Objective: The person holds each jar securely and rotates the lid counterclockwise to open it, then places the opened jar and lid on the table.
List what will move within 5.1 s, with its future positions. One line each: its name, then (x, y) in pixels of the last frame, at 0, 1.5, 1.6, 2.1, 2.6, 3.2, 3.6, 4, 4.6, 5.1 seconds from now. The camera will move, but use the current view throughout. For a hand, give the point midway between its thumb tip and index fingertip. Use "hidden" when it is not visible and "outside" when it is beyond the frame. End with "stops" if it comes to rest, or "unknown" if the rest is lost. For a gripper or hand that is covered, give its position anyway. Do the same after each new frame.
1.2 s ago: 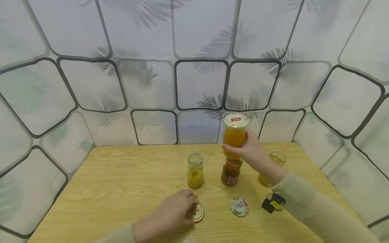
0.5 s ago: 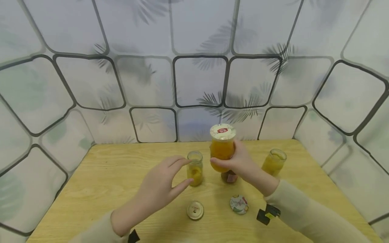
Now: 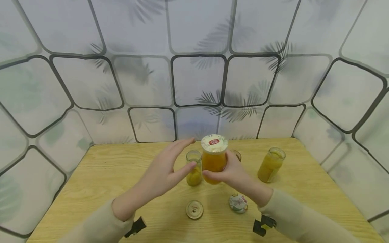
glass jar of orange fruit: (213, 162) (198, 186) (197, 187) (198, 181) (199, 177) (198, 179) (196, 178) (194, 177) (192, 175) (188, 170)
white lid with red logo: (214, 143) (200, 164) (199, 166) (199, 163) (199, 160) (197, 163) (195, 162) (190, 161) (176, 163) (160, 164)
left hand: (196, 150) (207, 167) (206, 168) (207, 165) (207, 160) (199, 163) (197, 162) (193, 161) (179, 163) (164, 164)
right hand: (205, 161) (187, 182) (186, 182) (190, 178) (189, 174) (187, 178) (185, 177) (184, 176) (181, 176) (178, 172)

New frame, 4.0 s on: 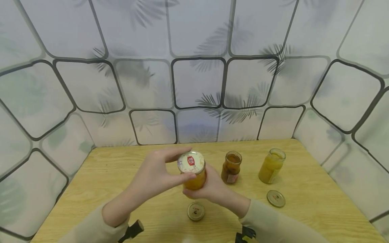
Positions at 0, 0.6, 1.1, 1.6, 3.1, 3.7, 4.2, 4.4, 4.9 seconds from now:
glass jar of orange fruit: (194, 178) (193, 176) (188, 171) (182, 165) (162, 157) (160, 163) (159, 168) (158, 172) (156, 175)
white lid with red logo: (191, 162) (177, 164) (161, 165) (153, 173) (151, 206) (150, 213) stops
left hand: (194, 161) (180, 164) (165, 164) (157, 171) (152, 206) (151, 212) (152, 216) stops
right hand: (185, 177) (182, 176) (179, 173) (173, 168) (154, 160) (153, 163) (153, 169) (154, 173) (151, 177)

